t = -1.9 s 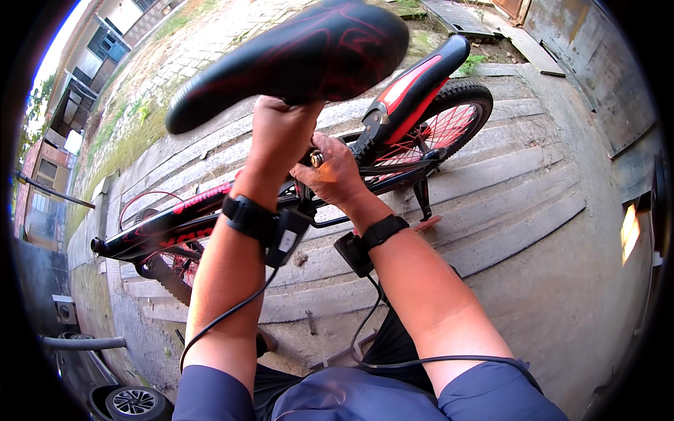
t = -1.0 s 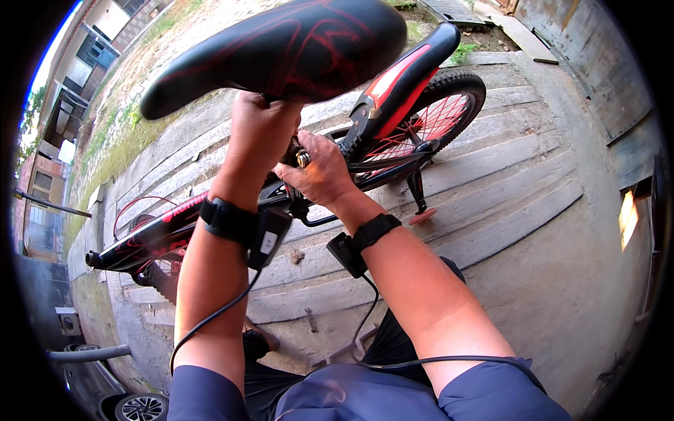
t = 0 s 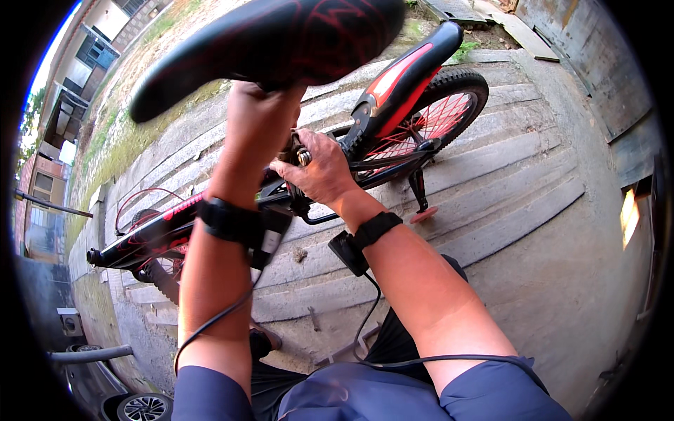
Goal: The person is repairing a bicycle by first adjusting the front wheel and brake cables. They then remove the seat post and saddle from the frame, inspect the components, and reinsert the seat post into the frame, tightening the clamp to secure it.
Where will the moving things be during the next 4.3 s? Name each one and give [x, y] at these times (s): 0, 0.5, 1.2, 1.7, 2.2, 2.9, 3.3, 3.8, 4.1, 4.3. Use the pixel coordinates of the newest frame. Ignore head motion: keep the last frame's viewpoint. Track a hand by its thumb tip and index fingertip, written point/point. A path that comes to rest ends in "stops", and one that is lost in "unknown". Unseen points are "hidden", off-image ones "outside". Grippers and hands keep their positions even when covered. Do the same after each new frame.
black and red saddle with seat post: [274, 47] [272, 43] [269, 40] [271, 38] [276, 35] [273, 37] [273, 37] [283, 21] [276, 33] [272, 34]
left hand: [298, 86]/[297, 96] [303, 69]/[301, 85] [302, 62]/[295, 81] [301, 70]/[299, 85] [305, 71]/[303, 88] [265, 166]/[246, 140] [252, 194]/[234, 181] stops
right hand: [274, 168]/[293, 143] [274, 167]/[295, 146] [274, 166]/[295, 144] [273, 167]/[296, 145] [274, 167]/[295, 144] [276, 163]/[298, 128] [271, 120]/[291, 93] [258, 63]/[280, 90] [258, 72]/[280, 90] [258, 80]/[283, 95]

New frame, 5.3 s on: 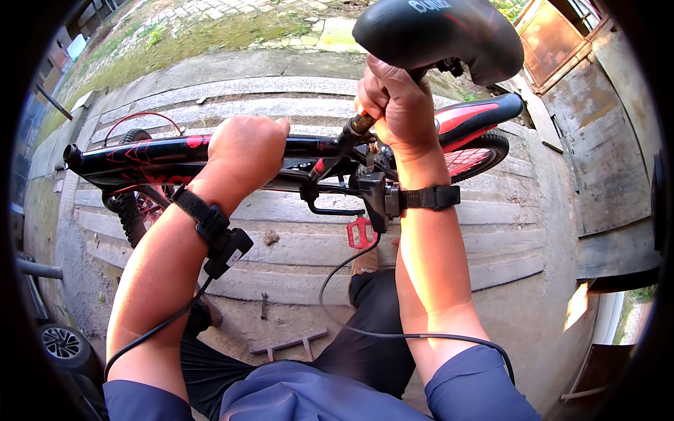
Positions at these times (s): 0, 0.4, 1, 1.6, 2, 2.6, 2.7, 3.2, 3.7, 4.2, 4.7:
black and red saddle with seat post: [440, 40] [445, 34] [440, 38] [438, 37] [436, 40] [448, 33] [454, 33] [457, 33] [477, 46] [465, 36] [480, 47]
right hand: [371, 56]/[380, 74] [382, 42]/[372, 71] [378, 46]/[383, 76] [373, 53]/[386, 79] [378, 44]/[378, 75] [431, 49]/[393, 40] [464, 60]/[400, 34] [464, 51]/[399, 29] [409, 9]/[415, 26] [457, 44]/[414, 56] [416, 7]/[422, 17]

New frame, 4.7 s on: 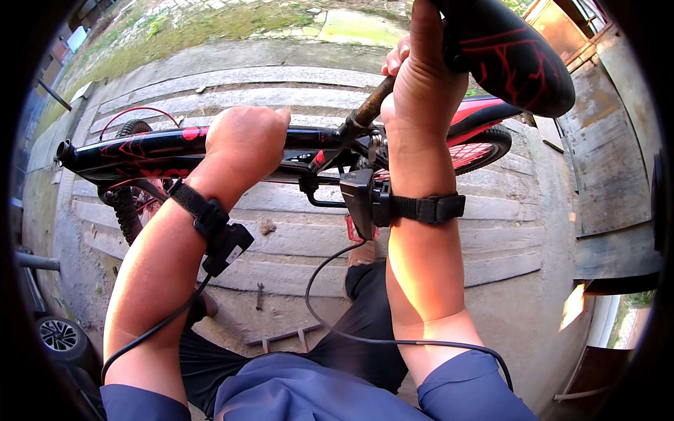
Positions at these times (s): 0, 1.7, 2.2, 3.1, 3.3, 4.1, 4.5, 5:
black and red saddle with seat post: [487, 40] [489, 33] [493, 29] [494, 28] [498, 29] [498, 30] [483, 32] [483, 32]
left hand: [272, 145]/[267, 130] [276, 144]/[272, 133] [275, 142]/[273, 133] [273, 143]/[271, 132] [275, 143]/[273, 132] [274, 144]/[270, 131] [272, 143]/[267, 129] [419, 102]/[399, 69]
right hand: outside/[427, 7] [445, 4]/[428, 23] outside/[436, 8] outside/[436, 6] outside/[431, 10] outside [361, 82]/[372, 64] [335, 121]/[336, 101]

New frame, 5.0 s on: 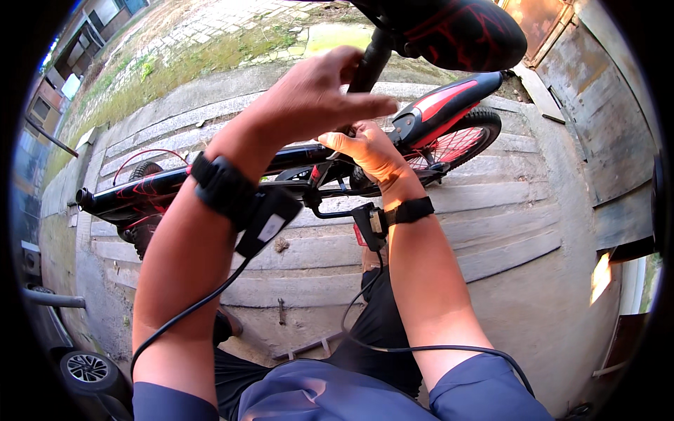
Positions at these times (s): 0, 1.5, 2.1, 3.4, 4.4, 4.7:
black and red saddle with seat post: [421, 23] [368, 27] [385, 25] [383, 22] [377, 26] [353, 20]
left hand: [386, 106]/[367, 78] [405, 65]/[386, 77] [409, 75]/[383, 87] [408, 60]/[389, 80] [408, 74]/[386, 85] [402, 60]/[385, 74]
right hand: [321, 137]/[321, 118] [311, 153]/[330, 142] [309, 155]/[330, 145] [309, 155]/[328, 143] [322, 155]/[330, 145] [320, 154]/[329, 145]

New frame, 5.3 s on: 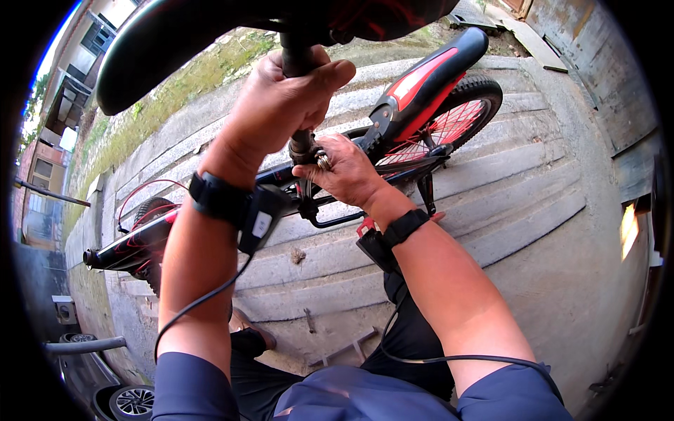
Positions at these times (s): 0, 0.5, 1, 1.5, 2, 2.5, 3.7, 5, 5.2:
black and red saddle with seat post: [284, 19] [265, 31] [273, 15] [265, 22] [299, 22] outside outside outside outside
left hand: [345, 67]/[321, 88] [339, 46]/[323, 70] [333, 81]/[307, 93] [341, 55]/[328, 69] [248, 213]/[235, 179] [242, 201]/[230, 185] [232, 197]/[235, 183] stops
right hand: [291, 175]/[303, 157] [292, 173]/[303, 157] [287, 175]/[300, 157] [291, 174]/[301, 156] [310, 156]/[312, 114] [285, 35]/[283, 57] [274, 28]/[287, 58] [263, 25]/[298, 63] [264, 41]/[304, 71]

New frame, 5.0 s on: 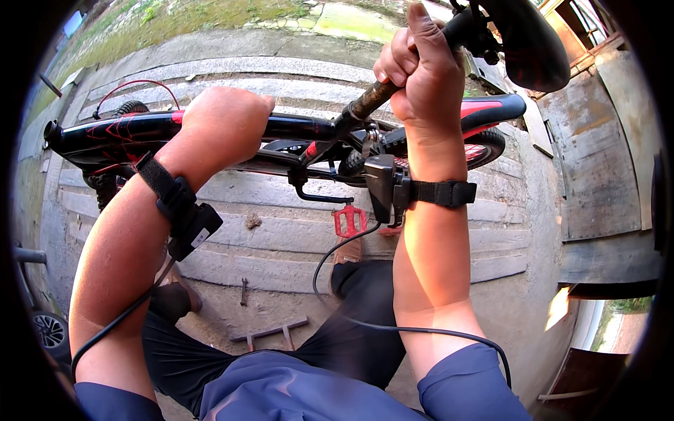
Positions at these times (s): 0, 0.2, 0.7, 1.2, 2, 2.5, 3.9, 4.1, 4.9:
black and red saddle with seat post: [500, 32] [495, 23] [505, 22] [510, 27] [507, 34] [506, 38] [453, 15] [465, 12] [406, 77]
left hand: [246, 129]/[254, 116] [248, 130]/[256, 118] [249, 128]/[257, 120] [249, 128]/[255, 119] [247, 129]/[255, 117] [248, 131]/[253, 117] [388, 97]/[361, 34] [503, 31]/outside outside
right hand: [421, 3]/[422, 47] [422, 15]/[425, 56] [425, 3]/[420, 37] [451, 16]/[420, 28] [421, 4]/[414, 9] [428, 5]/[422, 23] [332, 124]/[344, 97] [329, 123]/[341, 100] [417, 119]/[411, 101]

